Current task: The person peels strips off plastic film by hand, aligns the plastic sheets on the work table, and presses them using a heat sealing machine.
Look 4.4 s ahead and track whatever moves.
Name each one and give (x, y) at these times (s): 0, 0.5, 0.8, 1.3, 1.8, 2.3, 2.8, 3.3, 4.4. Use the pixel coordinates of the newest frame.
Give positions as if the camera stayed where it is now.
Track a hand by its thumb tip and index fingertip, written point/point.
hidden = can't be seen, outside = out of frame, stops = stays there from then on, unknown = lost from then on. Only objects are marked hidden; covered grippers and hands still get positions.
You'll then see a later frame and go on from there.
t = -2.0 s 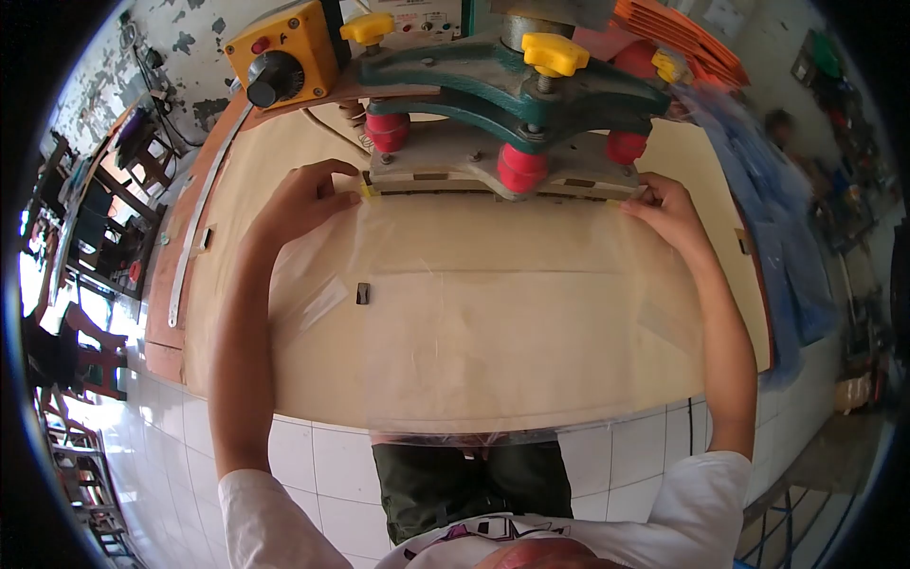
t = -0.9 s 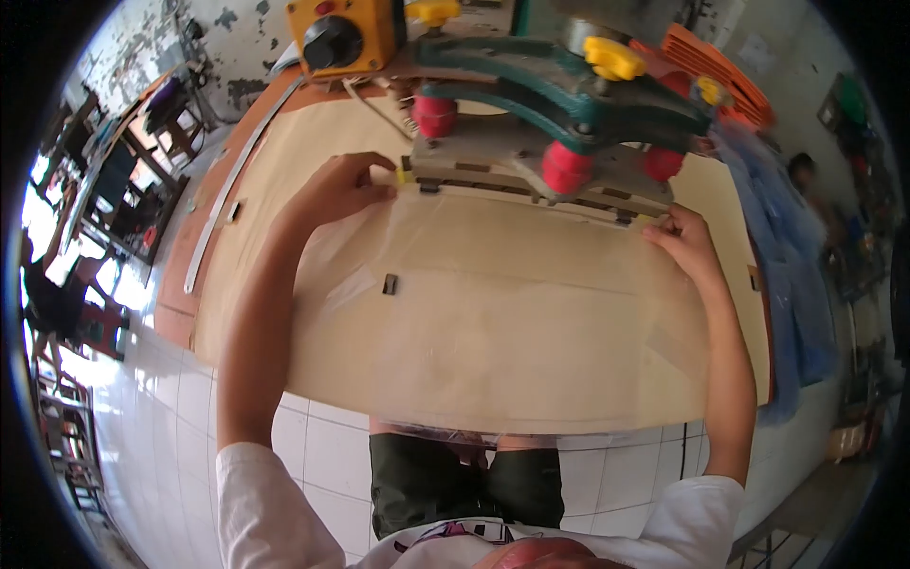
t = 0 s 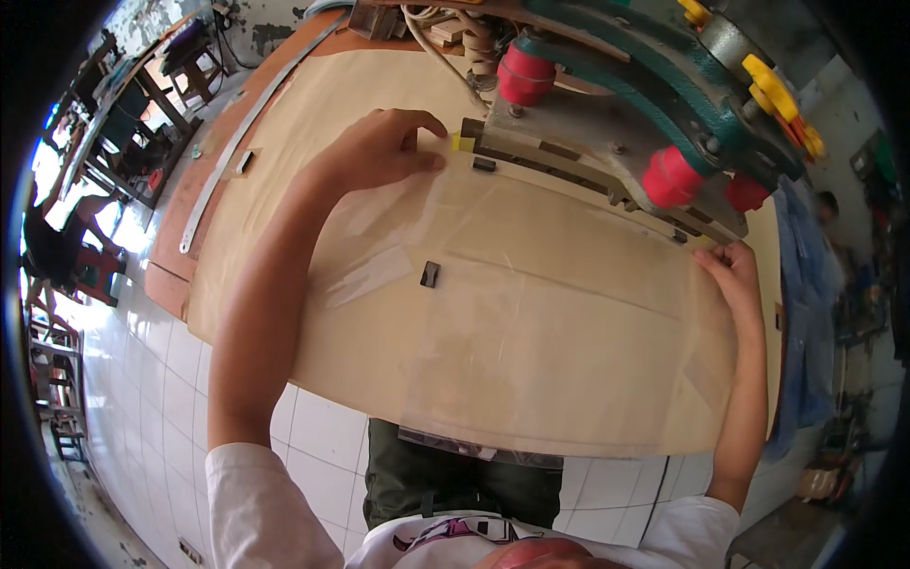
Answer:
clear plastic sheet: (547, 324) (550, 324) (550, 323) (551, 324) (550, 318) (556, 318) (556, 318) (561, 320) (566, 350)
left hand: (434, 164)/(438, 139) (436, 163)/(440, 134) (436, 163)/(440, 135) (436, 163)/(440, 138) (436, 164)/(440, 137) (441, 172)/(437, 141) (440, 173)/(433, 151) (440, 172)/(435, 152) (441, 181)/(417, 178)
right hand: (698, 253)/(713, 258) (698, 252)/(715, 261) (697, 252)/(714, 261) (697, 252)/(715, 260) (698, 253)/(705, 249) (698, 260)/(702, 240) (697, 260)/(697, 239) (695, 262)/(698, 241) (717, 292)/(724, 292)

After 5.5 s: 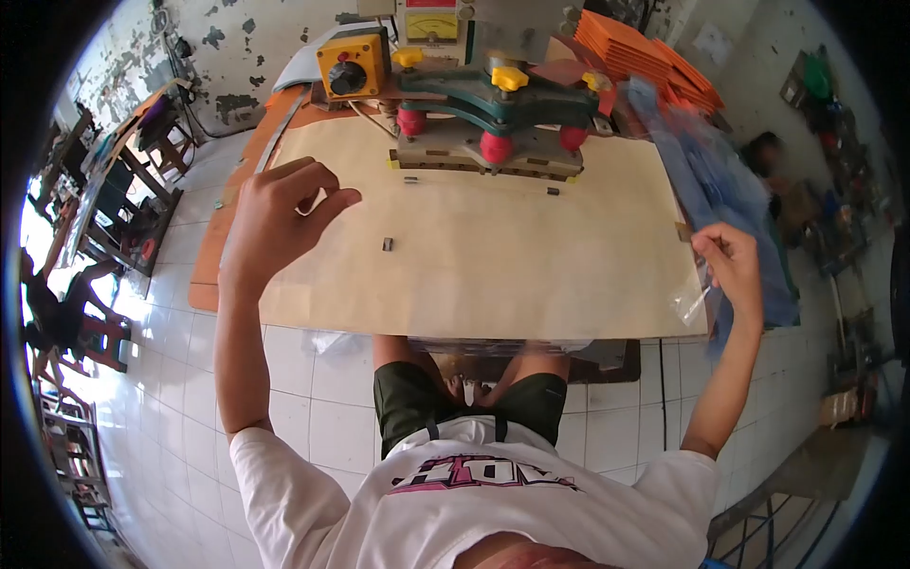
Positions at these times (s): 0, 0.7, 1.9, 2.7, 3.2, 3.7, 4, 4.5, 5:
clear plastic sheet: (491, 287) (479, 425) (483, 270) (491, 270) (492, 270) (495, 272) (495, 272) (499, 270) (504, 280)
left hand: (348, 197)/(324, 197) (295, 495)/(239, 423) (317, 194)/(297, 200) (314, 190)/(308, 191) (397, 232)/(397, 201) (422, 262)/(419, 212) (420, 258)/(414, 209) (394, 224)/(386, 204) (343, 196)/(320, 182)
right hand: (695, 238)/(699, 248) (718, 405)/(729, 390) (646, 223)/(659, 230) (653, 219)/(652, 218) (601, 235)/(615, 208) (584, 234)/(601, 205) (605, 244)/(624, 212) (615, 256)/(628, 227) (634, 253)/(655, 235)

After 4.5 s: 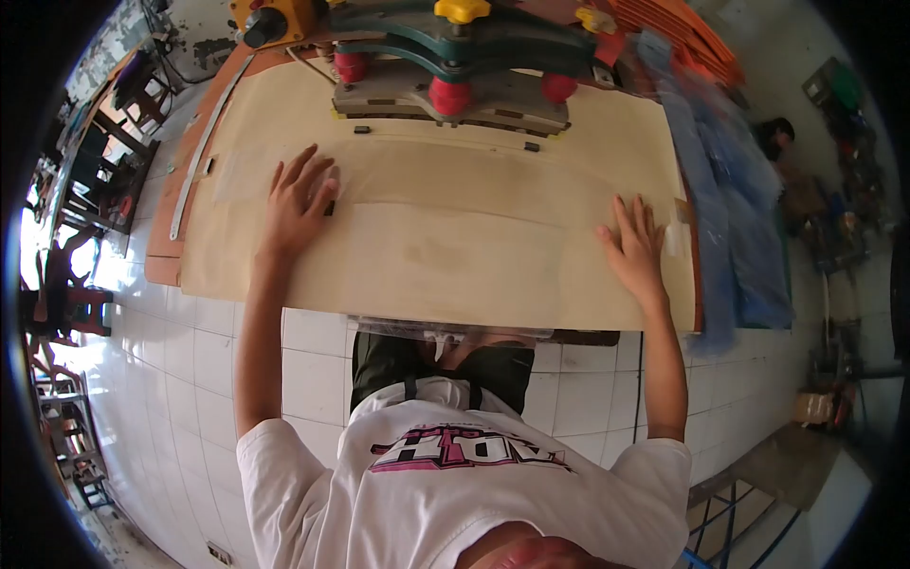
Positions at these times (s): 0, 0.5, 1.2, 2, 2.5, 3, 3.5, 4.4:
clear plastic sheet: (455, 239) (462, 248) (444, 245) (451, 244) (426, 235) (444, 243) stops
left hand: (334, 184)/(328, 160) (286, 150)/(266, 136) (276, 150)/(251, 136) (283, 141)/(243, 136) (287, 139)/(244, 135) unknown
right hand: (600, 230)/(619, 198) (623, 230)/(650, 211) (614, 201)/(642, 187) (615, 185)/(653, 179) stops

